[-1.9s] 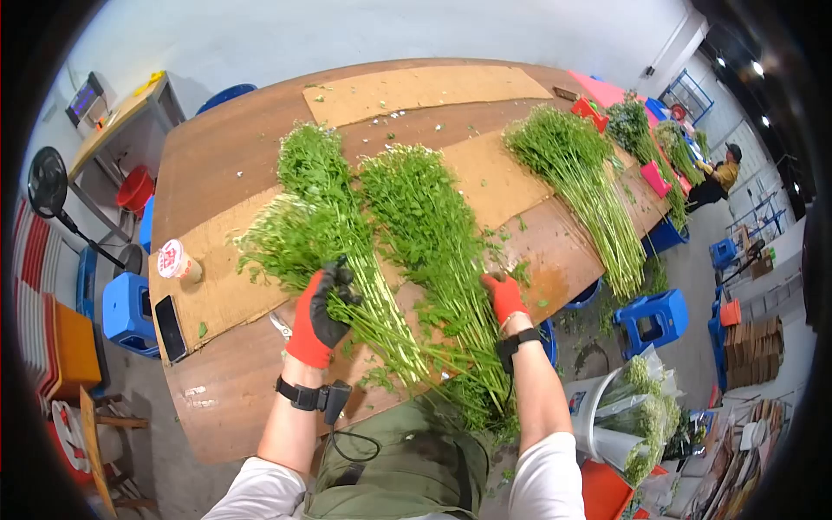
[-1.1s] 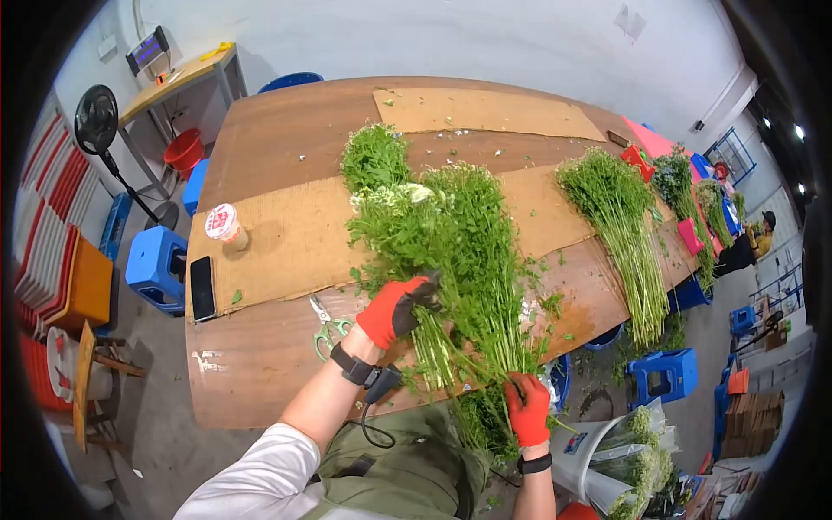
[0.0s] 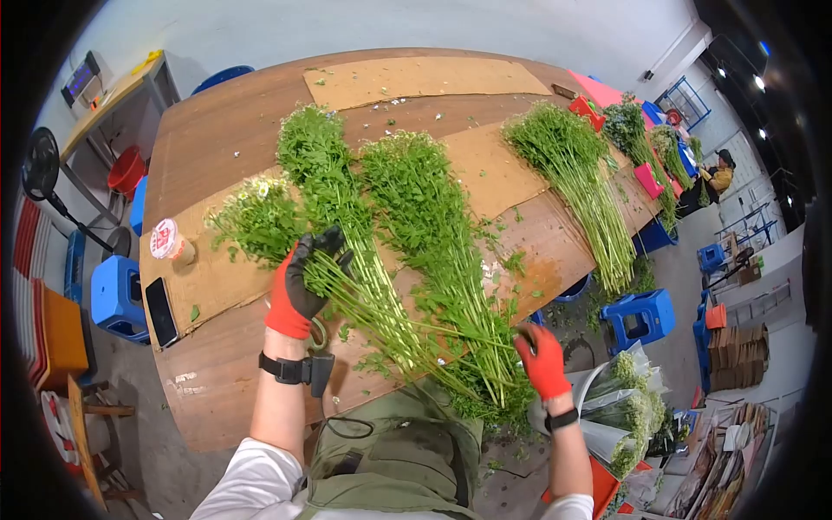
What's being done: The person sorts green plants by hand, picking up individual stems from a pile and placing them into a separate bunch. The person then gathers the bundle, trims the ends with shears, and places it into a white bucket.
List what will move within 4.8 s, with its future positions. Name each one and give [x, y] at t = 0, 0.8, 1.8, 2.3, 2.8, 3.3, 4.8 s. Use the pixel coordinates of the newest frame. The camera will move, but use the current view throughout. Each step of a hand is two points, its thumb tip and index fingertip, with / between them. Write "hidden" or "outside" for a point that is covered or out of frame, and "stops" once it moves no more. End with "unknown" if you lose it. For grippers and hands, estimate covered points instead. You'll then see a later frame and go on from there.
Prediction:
bunch of white-flowered green stems: [289, 244] [317, 251] [348, 245] [338, 250] [335, 242] [332, 253] [326, 259]
left hand: [303, 235]/[323, 228] [332, 257]/[352, 253] [365, 307]/[380, 273] [367, 293]/[371, 258] [359, 296]/[374, 260] [346, 272]/[362, 256] [350, 265]/[353, 254]
right hand: [515, 341]/[521, 328] [487, 272]/[491, 258] [387, 284]/[400, 257] [439, 329]/[448, 325] [494, 351]/[505, 333] [540, 311]/[531, 322] [428, 333]/[421, 319]

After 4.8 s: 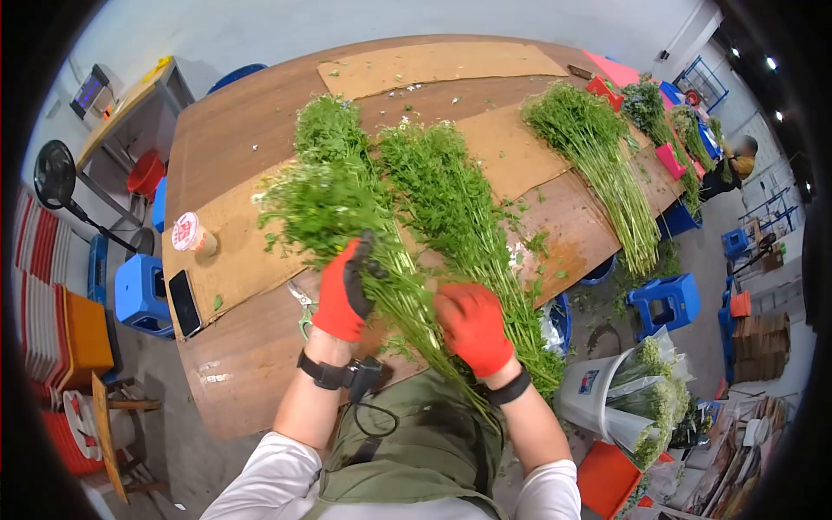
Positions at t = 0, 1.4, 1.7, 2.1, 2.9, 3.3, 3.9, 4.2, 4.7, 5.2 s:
bunch of white-flowered green stems: [345, 240] [356, 228] [354, 225] [372, 225] [386, 230] [303, 191] [363, 227] [304, 208] [310, 206] [297, 199]
left hand: [368, 246]/[371, 235] [367, 241]/[378, 231] [373, 247]/[381, 228] [392, 273]/[399, 256] [401, 254]/[411, 243] [324, 210]/[333, 191] [404, 295]/[414, 270] [365, 244]/[370, 219] [376, 257]/[369, 216] [354, 248]/[374, 222]
right hand: [449, 313]/[441, 299] [554, 263]/[560, 253] [555, 284]/[560, 275] [495, 338]/[499, 313] [492, 337]/[505, 333] [551, 387]/[559, 378] [501, 305]/[485, 297] [575, 340]/[567, 341] [518, 373]/[503, 367] [498, 349]/[505, 331]

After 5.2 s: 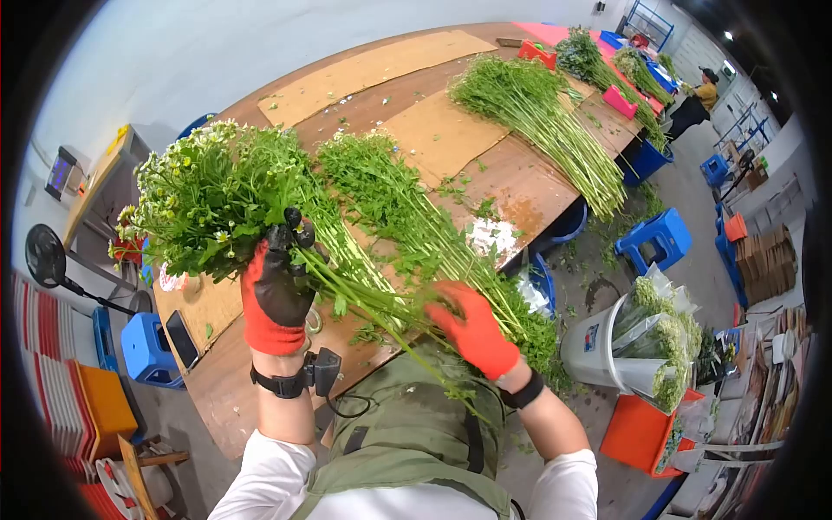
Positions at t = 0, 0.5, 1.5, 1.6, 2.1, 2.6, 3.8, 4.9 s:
bunch of white-flowered green stems: [247, 221] [208, 224] [496, 83] [519, 63] [527, 111] stops
smaller bunch of white-flowered green stems: hidden hidden hidden hidden hidden [383, 192] [372, 211] [403, 254]
left hand: [266, 236]/[282, 214] [221, 224]/[244, 198] [330, 195]/[351, 185] [331, 212]/[353, 205] [337, 275]/[349, 265] [346, 287]/[358, 280] [361, 192]/[361, 199] [412, 289]/[413, 272]
right hand: [435, 307]/[441, 289] [449, 328]/[458, 262] [587, 255]/[598, 252] [619, 200]/[634, 195] [445, 248]/[448, 235] [444, 248]/[448, 235] [528, 338]/[532, 335] [462, 328]/[465, 306]

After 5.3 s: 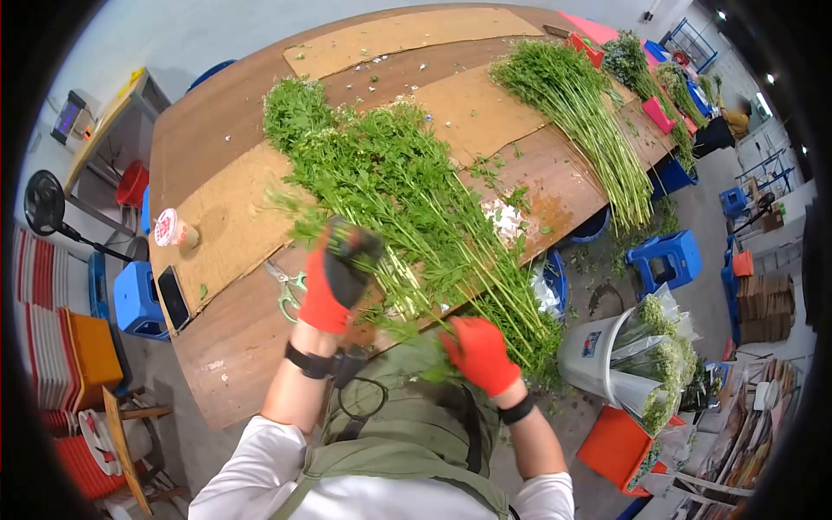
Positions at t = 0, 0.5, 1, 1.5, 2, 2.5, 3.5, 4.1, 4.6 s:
smaller bunch of white-flowered green stems: [341, 247] [313, 232] [313, 233] [341, 232] [348, 231] [328, 225] [350, 230] [295, 219] [314, 218]
left hand: [335, 227]/[352, 228] [307, 215]/[325, 205] [322, 232]/[337, 221] [367, 264]/[363, 223] [366, 266]/[366, 218] [341, 239]/[338, 210] [374, 237]/[374, 229] [289, 196]/[315, 192] [317, 207]/[333, 204]
right hand: [448, 336]/[456, 326] [475, 301]/[477, 281] [453, 260]/[456, 247] [479, 291]/[476, 289] [503, 305]/[500, 290] [546, 306]/[545, 304] [402, 299]/[411, 283] [478, 276]/[481, 257] [485, 228]/[496, 218]

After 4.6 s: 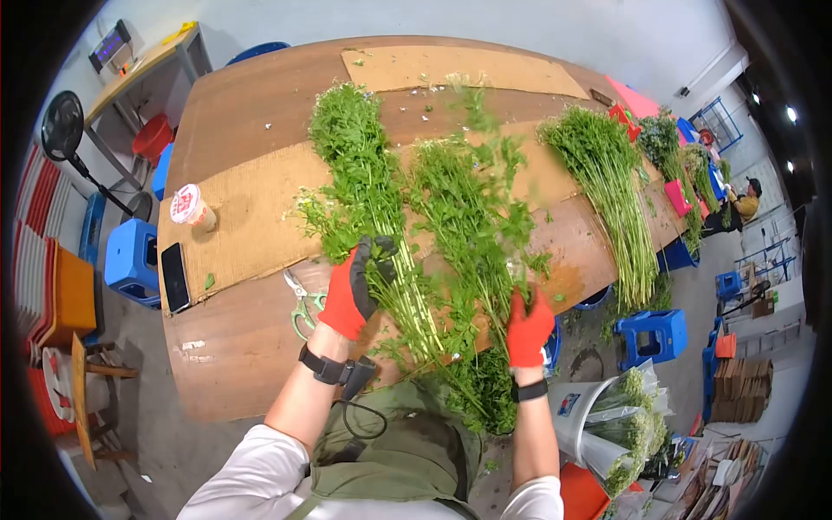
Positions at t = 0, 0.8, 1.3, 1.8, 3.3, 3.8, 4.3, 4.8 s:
smaller bunch of white-flowered green stems: [358, 247] [406, 255] [379, 233] [337, 218] [295, 223] [320, 229] [305, 224] [325, 238]
left hand: [364, 237]/[380, 238] [425, 289]/[441, 264] [390, 256]/[397, 242] [354, 216]/[361, 208] [290, 204]/[306, 216] [322, 206]/[336, 220] [309, 205]/[325, 213] [336, 227]/[355, 224]
right hand: [516, 293]/[527, 286] [459, 354]/[477, 318] [505, 351]/[524, 339] [473, 367]/[480, 354] [503, 414]/[503, 406] [429, 372]/[426, 350] [484, 398]/[482, 388] [514, 279]/[521, 274]

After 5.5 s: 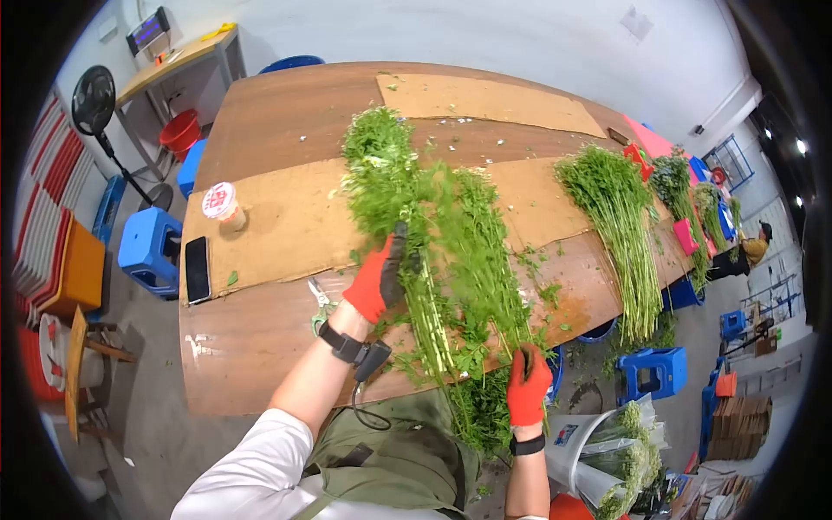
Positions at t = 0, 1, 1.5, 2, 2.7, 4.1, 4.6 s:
smaller bunch of white-flowered green stems: [393, 221] [359, 239] [373, 246] [328, 238] [375, 245] [371, 233] [384, 231]
left hand: [401, 267]/[405, 233] [369, 237]/[379, 228] [386, 246]/[404, 244] [341, 232]/[353, 233] [387, 251]/[398, 239] [378, 221]/[393, 225] [392, 230]/[407, 227]
right hand: [519, 352]/[523, 346] [501, 426]/[512, 418] [473, 296]/[479, 288] [492, 402]/[503, 388] [483, 292]/[490, 282] [509, 294]/[514, 290] [517, 299]/[523, 294]

